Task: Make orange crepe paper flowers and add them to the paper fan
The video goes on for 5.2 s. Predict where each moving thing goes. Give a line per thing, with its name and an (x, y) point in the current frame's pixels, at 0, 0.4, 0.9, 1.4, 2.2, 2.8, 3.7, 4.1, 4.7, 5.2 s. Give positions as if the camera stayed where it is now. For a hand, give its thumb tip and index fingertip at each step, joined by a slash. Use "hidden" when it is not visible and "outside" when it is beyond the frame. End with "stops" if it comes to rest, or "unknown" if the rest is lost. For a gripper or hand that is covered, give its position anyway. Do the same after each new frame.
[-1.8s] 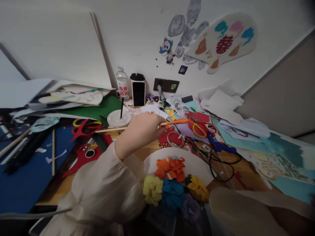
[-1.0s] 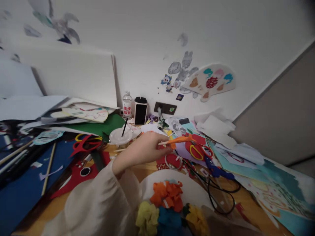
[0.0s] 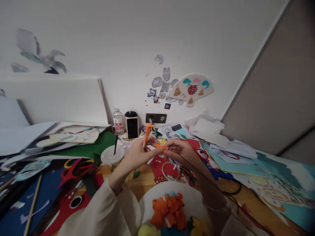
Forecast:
wooden stick with orange crepe paper flower: (146, 136) (150, 138) (143, 134) (144, 138) (151, 152) (154, 153) (157, 162) (157, 163) (155, 160) (151, 154)
orange crepe paper petal: (160, 147) (159, 146) (160, 141) (159, 142) (160, 152) (162, 152) (163, 157) (164, 157) (163, 155) (163, 153)
left hand: (163, 149)/(159, 147) (157, 143)/(154, 144) (162, 146)/(158, 152) (163, 148)/(158, 156) (166, 157)/(163, 165) (166, 158)/(163, 166) (158, 164)/(158, 170) (160, 164)/(159, 171) (164, 161)/(162, 168) (164, 159)/(161, 166)
right hand: (164, 152)/(164, 149) (161, 147)/(161, 145) (166, 145)/(171, 145) (165, 151)/(165, 150) (169, 161)/(166, 165) (171, 161)/(168, 162) (172, 164)/(168, 165) (173, 163)/(170, 165) (175, 163)/(171, 166) (175, 163)/(173, 168)

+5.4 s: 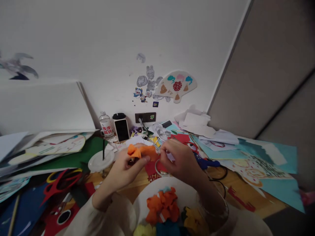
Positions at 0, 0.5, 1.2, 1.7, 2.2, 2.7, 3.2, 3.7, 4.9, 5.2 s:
wooden stick with orange crepe paper flower: (133, 153) (127, 145) (133, 144) (128, 147) (147, 149) (167, 160) (177, 178) (182, 181) (181, 177) (179, 172)
orange crepe paper petal: (148, 152) (145, 147) (148, 146) (146, 148) (156, 147) (168, 143) (173, 165) (177, 176) (176, 174) (173, 171)
left hand: (149, 156)/(144, 165) (142, 151)/(141, 158) (148, 151)/(146, 156) (146, 148)/(148, 150) (153, 155)/(153, 153) (158, 162)/(159, 170) (161, 175)/(166, 172) (163, 181)/(169, 179) (166, 179)/(175, 172) (164, 176)/(175, 167)
right hand: (163, 151)/(164, 157) (165, 145)/(161, 146) (155, 152)/(157, 149) (155, 152)/(156, 149) (158, 150)/(158, 153) (173, 140)/(173, 143) (184, 156)/(184, 157) (185, 167)/(185, 168) stops

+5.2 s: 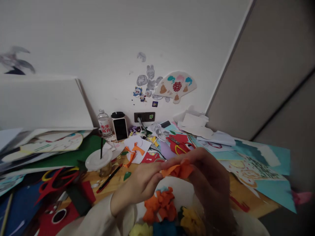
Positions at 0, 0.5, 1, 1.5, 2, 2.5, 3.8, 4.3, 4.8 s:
wooden stick with orange crepe paper flower: (177, 172) (176, 164) (176, 161) (165, 160) (159, 155) (147, 151) (150, 149) (150, 146) (147, 146)
left hand: (162, 175)/(173, 167) (165, 172)/(167, 182) (163, 170)/(169, 172) (157, 167)/(164, 159) (155, 160)/(160, 163) (141, 152)/(144, 147) (141, 147)/(142, 149) (149, 151)/(146, 146) (153, 151)/(151, 148)
right hand: (183, 166)/(183, 167) (168, 177)/(170, 155) (171, 167)/(173, 155) (163, 165)/(170, 145) (158, 161)/(155, 150) (158, 154)/(150, 154) (157, 151)/(155, 145) (155, 151)/(155, 145) (153, 152)/(149, 143)

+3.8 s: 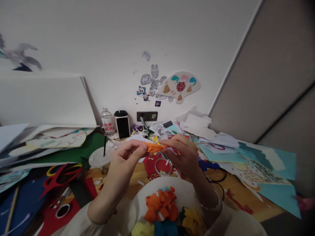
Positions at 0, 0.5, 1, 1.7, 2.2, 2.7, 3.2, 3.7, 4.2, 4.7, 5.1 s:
wooden stick with orange crepe paper flower: (155, 148) (155, 145) (151, 145) (156, 147) (158, 145) (149, 154) (152, 148) (157, 152) (156, 151) (162, 159) (161, 159)
left hand: (146, 145)/(147, 148) (154, 150)/(151, 145) (158, 150)/(156, 148) (160, 155)/(162, 155) (142, 147)/(147, 145) (143, 144)/(143, 150) (147, 146)/(147, 148) (152, 151)/(152, 153) (151, 149)/(148, 156) (159, 159)/(159, 164) (156, 154)/(157, 152)
right hand: (161, 150)/(160, 144) (160, 150)/(160, 144) (157, 151)/(154, 142) (159, 150)/(156, 143) (161, 152)/(160, 155) (153, 159)/(144, 152) (160, 152)/(150, 144) (159, 156)/(155, 149) (163, 153)/(155, 149) (169, 161)/(164, 163) (168, 158)/(165, 162)

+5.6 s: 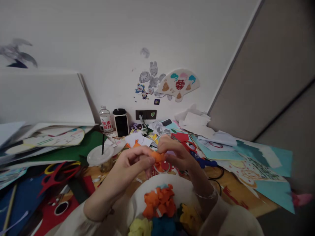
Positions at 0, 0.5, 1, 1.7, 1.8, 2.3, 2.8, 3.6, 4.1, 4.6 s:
wooden stick with orange crepe paper flower: (157, 157) (158, 159) (155, 156) (153, 149) (153, 152) (154, 149) (162, 152) (166, 161) (163, 146) (157, 135)
left hand: (156, 157)/(155, 164) (155, 155)/(155, 165) (152, 151)/(152, 158) (158, 155)/(156, 151) (157, 154)/(156, 151) (154, 154)/(156, 151) (156, 161)/(158, 151) (158, 163)/(155, 170) (152, 153)/(153, 147) (152, 147)/(153, 152)
right hand: (164, 158)/(161, 161) (164, 162)/(163, 162) (161, 158)/(165, 161) (161, 149)/(157, 158) (161, 150)/(154, 157) (157, 154)/(155, 158) (158, 153)/(157, 154) (163, 159)/(161, 161) (162, 154)/(156, 154) (155, 148)/(149, 141)

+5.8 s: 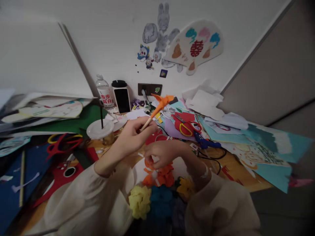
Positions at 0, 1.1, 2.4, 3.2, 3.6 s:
wooden stick with orange crepe paper flower: (156, 111) (148, 123) (159, 129) (160, 131) (162, 135)
orange crepe paper petal: (149, 170) (161, 120) (168, 123) (167, 126) (167, 130)
left hand: (156, 126)/(154, 133) (154, 124)/(150, 128) (154, 133)/(163, 133) (153, 135)/(164, 135) (153, 137)/(165, 137)
right hand: (155, 166)/(153, 166) (161, 121)/(165, 118) (164, 130)/(164, 130) (165, 131)/(166, 133) (165, 133)/(165, 134)

